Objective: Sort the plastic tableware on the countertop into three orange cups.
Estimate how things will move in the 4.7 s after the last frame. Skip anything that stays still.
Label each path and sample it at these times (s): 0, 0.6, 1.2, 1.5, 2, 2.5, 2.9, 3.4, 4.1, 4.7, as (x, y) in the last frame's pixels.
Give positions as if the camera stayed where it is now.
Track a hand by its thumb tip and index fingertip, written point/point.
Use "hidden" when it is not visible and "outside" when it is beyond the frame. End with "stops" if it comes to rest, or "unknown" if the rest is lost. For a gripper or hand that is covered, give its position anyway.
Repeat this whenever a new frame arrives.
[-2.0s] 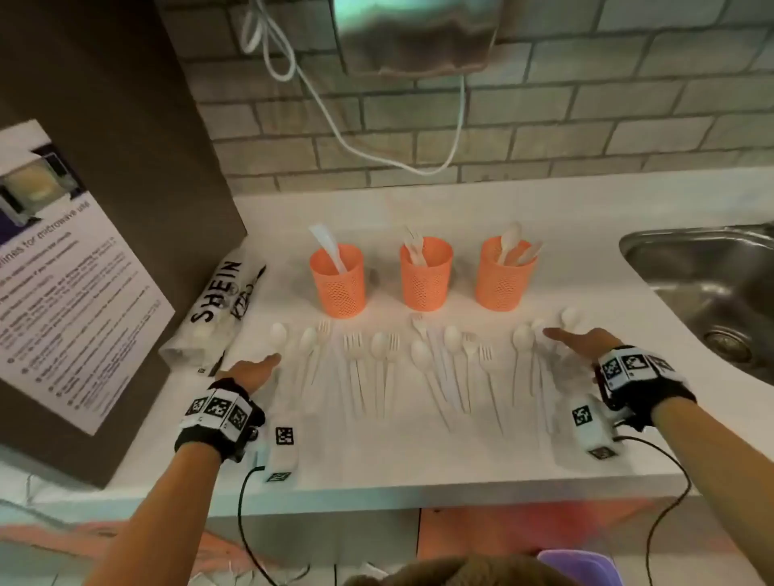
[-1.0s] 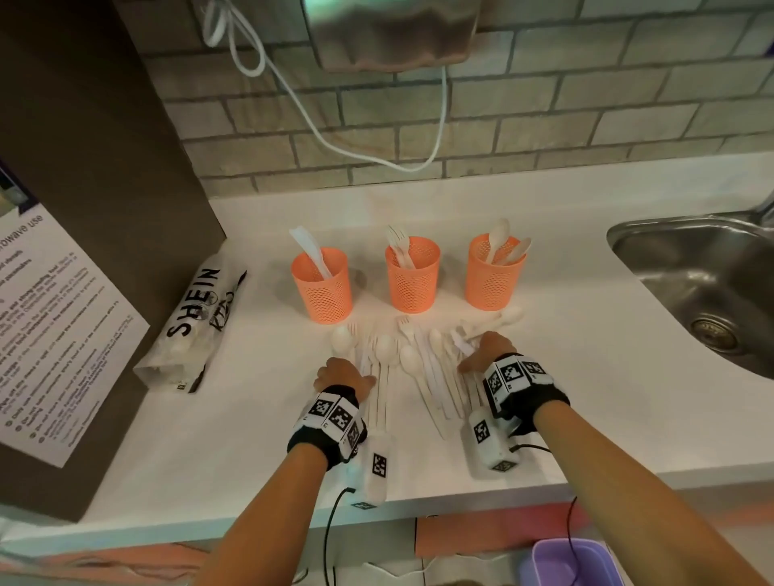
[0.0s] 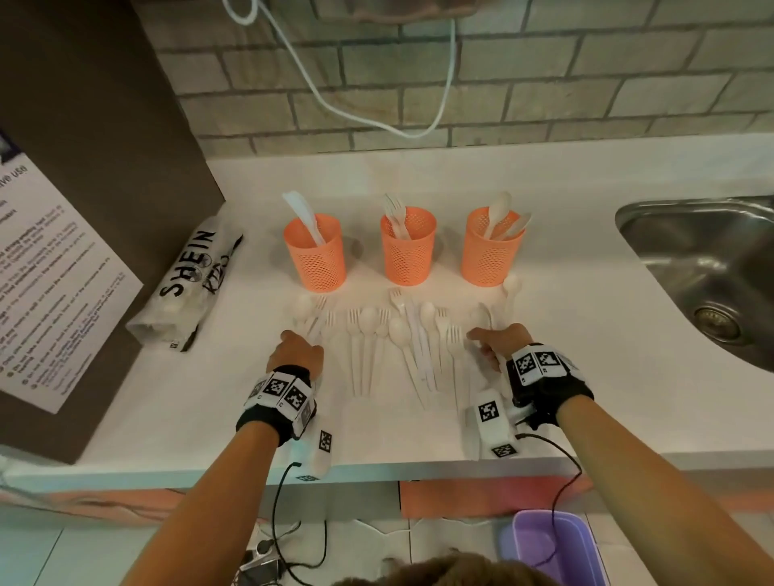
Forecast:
bunch of white plastic cutlery, mostly spoons: (486, 332) (477, 348) (479, 325) (471, 308) (427, 288) (448, 296) (467, 272) (468, 235) (469, 239) (475, 242)
small bunch of white plastic cutlery: (308, 326) (299, 325) (295, 312) (319, 297) hidden hidden hidden hidden hidden hidden
left hand: (312, 350)/(290, 344) (293, 356)/(281, 351) (294, 343)/(278, 340) (318, 327)/(311, 325) (413, 317)/(402, 303) (428, 328)/(411, 298) (390, 295)/(409, 319) (400, 283)/(433, 287) (429, 286)/(452, 284) (448, 294)/(464, 300)
right hand: (467, 338)/(484, 351) (468, 363)/(496, 349) (478, 332)/(484, 341) (460, 305)/(458, 313) (398, 270)/(394, 286) (436, 280)/(436, 285) (466, 246)/(473, 243) (430, 227)/(446, 211) (431, 245)/(442, 239) (444, 237)/(449, 250)

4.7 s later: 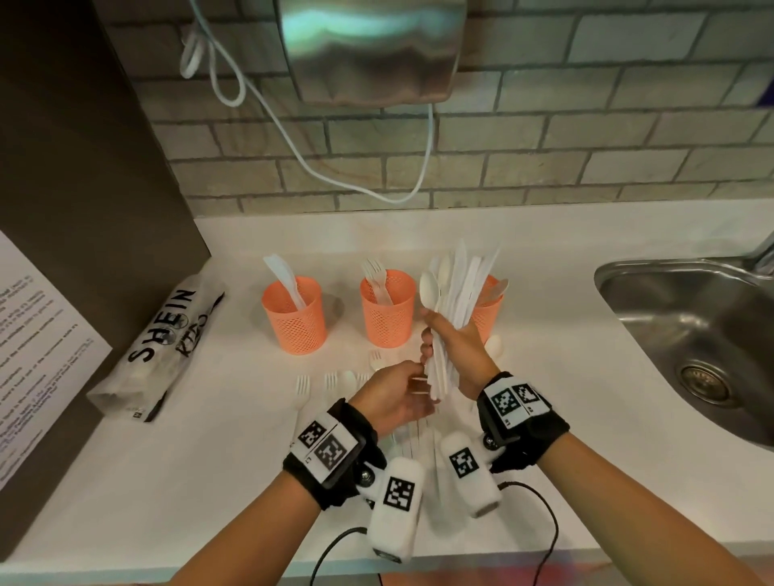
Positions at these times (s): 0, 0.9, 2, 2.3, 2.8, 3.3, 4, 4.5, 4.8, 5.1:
bunch of white plastic cutlery, mostly spoons: (450, 314) (417, 343) (379, 322) (381, 322) (387, 320) (391, 323) (389, 323) (404, 326) (405, 321) (409, 309)
bunch of white plastic knives: hidden hidden (354, 302) (352, 296) (366, 299) (359, 291) (348, 262) (279, 237) (338, 252) (364, 268)
left hand: (424, 365)/(440, 372) (376, 279)/(377, 291) (371, 310)/(377, 308) (367, 302)/(369, 307) (378, 304)/(363, 296) (364, 287)/(368, 294) (355, 255)/(361, 264) (279, 203)/(299, 229) (350, 229)/(362, 258) (380, 256)/(386, 283)
right hand: (419, 309)/(424, 321) (400, 378)/(403, 370) (368, 350)/(380, 333) (368, 354)/(374, 329) (363, 355)/(373, 330) (372, 351)/(381, 324) (359, 354)/(370, 324) (393, 341)/(395, 349) (387, 323)/(382, 339) (383, 316)/(383, 334)

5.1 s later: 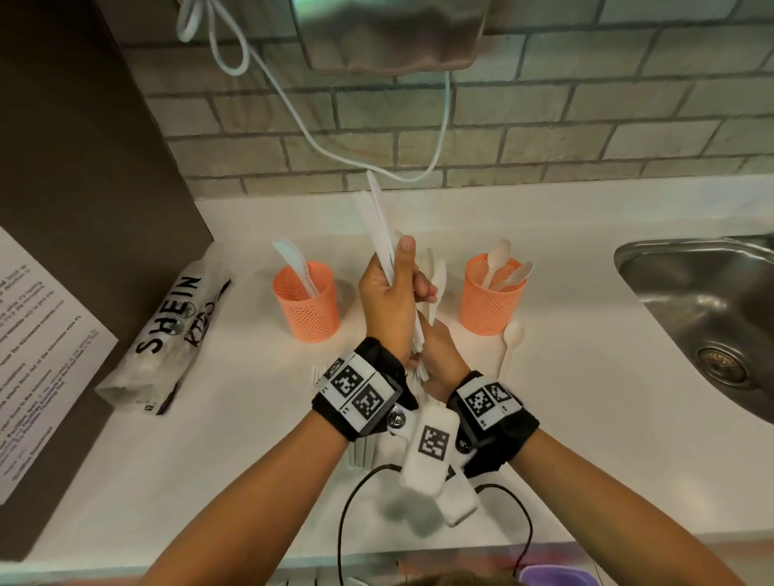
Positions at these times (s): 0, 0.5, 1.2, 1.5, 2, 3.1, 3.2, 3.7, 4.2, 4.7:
bunch of white plastic cutlery, mostly spoons: (433, 296) (427, 286) (432, 305) (431, 299) (429, 313) (435, 318) (437, 317) (428, 323) (441, 313) (450, 323)
bunch of white plastic knives: (389, 254) (411, 271) (426, 268) (399, 233) (319, 269) (361, 236) (369, 254) (362, 269) (262, 208) (300, 258)
left hand: (406, 240)/(413, 270) (439, 289)/(421, 299) (430, 276)/(418, 281) (407, 233)/(394, 238) (343, 261)/(348, 272) (385, 247)/(384, 260) (400, 261)/(392, 274) (392, 270)/(395, 282) (275, 199)/(286, 201) (316, 251)/(302, 240)
right hand: (404, 304)/(406, 323) (410, 311)/(417, 290) (405, 315)/(410, 293) (409, 312)/(412, 299) (405, 316)/(425, 336) (414, 330)/(417, 342) (416, 325)/(421, 339) (406, 327)/(406, 343) (419, 319)/(415, 320) (426, 329)/(416, 325)

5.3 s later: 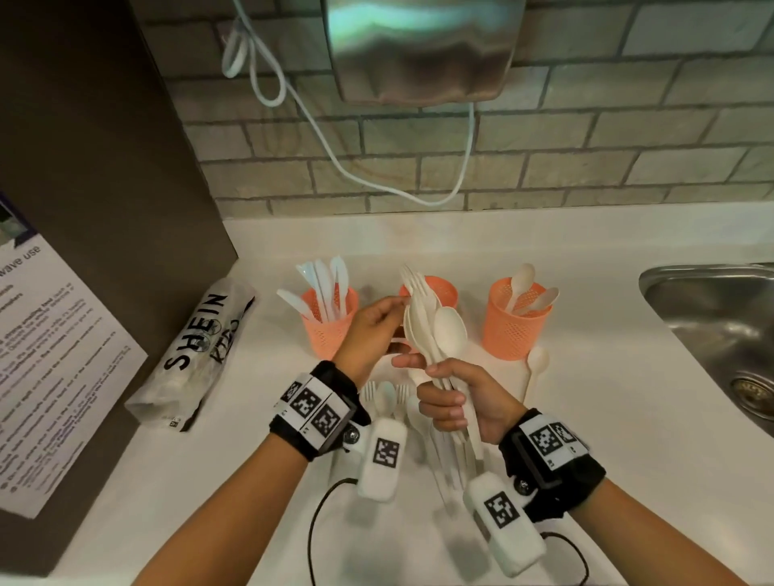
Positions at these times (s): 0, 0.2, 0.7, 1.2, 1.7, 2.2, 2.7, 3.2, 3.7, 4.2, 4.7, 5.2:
bunch of white plastic cutlery, mostly spoons: (447, 360) (451, 369) (459, 370) (470, 360) (483, 355) (494, 362) (524, 369) (542, 355) (505, 352) (494, 376) (500, 349) (550, 251)
white plastic fork: (427, 320) (427, 326) (443, 324) (429, 293) (360, 300) (434, 353) (436, 298) (420, 292) (405, 294) stops
left hand: (404, 303)/(422, 304) (421, 301)/(439, 317) (426, 304)/(432, 289) (412, 250)/(409, 260) (381, 268)/(390, 268) (467, 338)/(474, 352) (417, 251)/(442, 277) (429, 268)/(406, 268) (511, 315)/(493, 313) (471, 319)/(476, 331) (489, 308)/(486, 320) (398, 499)/(379, 430)
right hand: (425, 374)/(390, 364) (426, 388)/(394, 383) (441, 370)/(433, 389) (459, 365)/(426, 370) (461, 357)/(435, 349) (474, 350)/(440, 362) (500, 363)/(481, 374) (571, 325)/(502, 358) (506, 332)/(476, 363) (487, 343)/(457, 381) (483, 316)/(469, 339) (544, 227)/(547, 217)

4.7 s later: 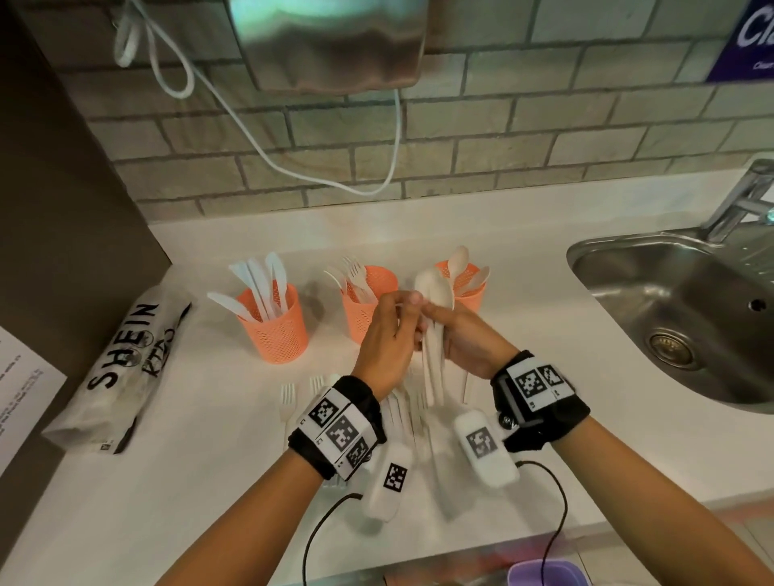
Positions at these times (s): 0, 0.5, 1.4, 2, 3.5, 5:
bunch of white plastic cutlery, mostly spoons: (433, 329) (473, 231) (450, 276) stops
bunch of white plastic forks and spoons: (374, 419) (374, 419) (374, 419) (374, 419) (376, 415) (394, 340)
left hand: (417, 290)/(418, 302) (341, 485)/(326, 422) (269, 498)/(236, 473) (277, 465)/(241, 448) (361, 440)/(380, 421) (360, 356)/(391, 349)
right hand: (415, 298)/(403, 322) (468, 209)/(469, 199) (453, 245)/(463, 220) (463, 354)/(489, 344) (358, 404)/(387, 398) (358, 341)/(366, 327)

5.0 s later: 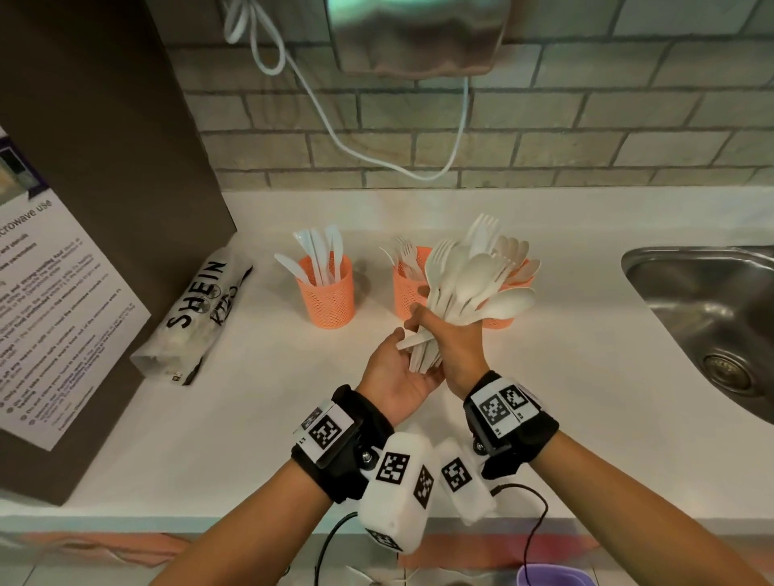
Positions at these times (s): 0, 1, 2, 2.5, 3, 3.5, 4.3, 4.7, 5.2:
bunch of white plastic forks and spoons: (457, 296) (430, 330) (428, 321) (423, 326) (429, 330) (448, 329) (436, 318) (427, 329) (413, 335)
pair of white plastic knives: hidden hidden (374, 290) (362, 272) (369, 250) (292, 192) (326, 251) stops
left hand: (408, 325)/(439, 321) (413, 284)/(406, 293) (405, 289)/(403, 302) (376, 264)/(376, 267) (377, 237)/(398, 256) (291, 168)/(303, 184) (386, 275)/(390, 277) (399, 300)/(412, 300) (368, 299)/(383, 307)
right hand: (410, 309)/(419, 296) (403, 359)/(414, 339) (426, 349)/(437, 333) (423, 355)/(431, 338) (416, 357)/(424, 339) (422, 343)/(427, 344) (420, 326)/(408, 328) (411, 325)/(393, 338) (401, 332)/(379, 339)

